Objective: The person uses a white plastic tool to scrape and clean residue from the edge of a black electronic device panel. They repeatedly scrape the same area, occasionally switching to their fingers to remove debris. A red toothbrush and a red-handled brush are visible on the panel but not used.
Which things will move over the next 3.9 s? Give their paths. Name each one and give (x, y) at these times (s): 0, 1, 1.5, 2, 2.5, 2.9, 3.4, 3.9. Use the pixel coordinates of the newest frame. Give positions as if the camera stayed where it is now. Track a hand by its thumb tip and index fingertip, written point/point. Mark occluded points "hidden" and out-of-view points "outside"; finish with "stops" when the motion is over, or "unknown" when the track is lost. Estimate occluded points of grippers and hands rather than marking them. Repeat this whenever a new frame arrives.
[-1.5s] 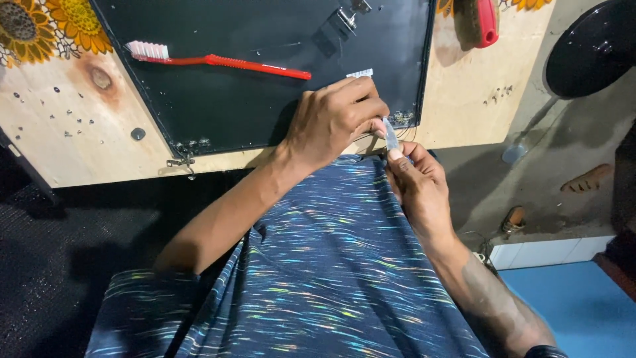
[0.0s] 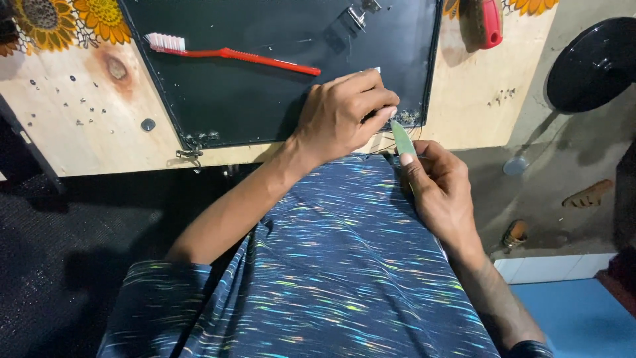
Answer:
flat whitish scraping tool: (402, 140) (388, 123) (389, 122) (396, 119) (393, 121) (389, 119) (388, 118) (398, 115)
left hand: (392, 103)/(392, 108) (394, 129)/(380, 111) (392, 128)/(377, 112) (392, 131)/(375, 110) (398, 130)/(378, 105) (396, 124)/(381, 102) (388, 115)/(378, 106) (394, 119)/(379, 105)
right hand: (403, 153)/(396, 153) (403, 153)/(395, 130) (406, 150)/(396, 126) (411, 167)/(404, 119) (409, 154)/(398, 120) (410, 146)/(407, 137) (403, 141)/(399, 126) (406, 164)/(399, 112)

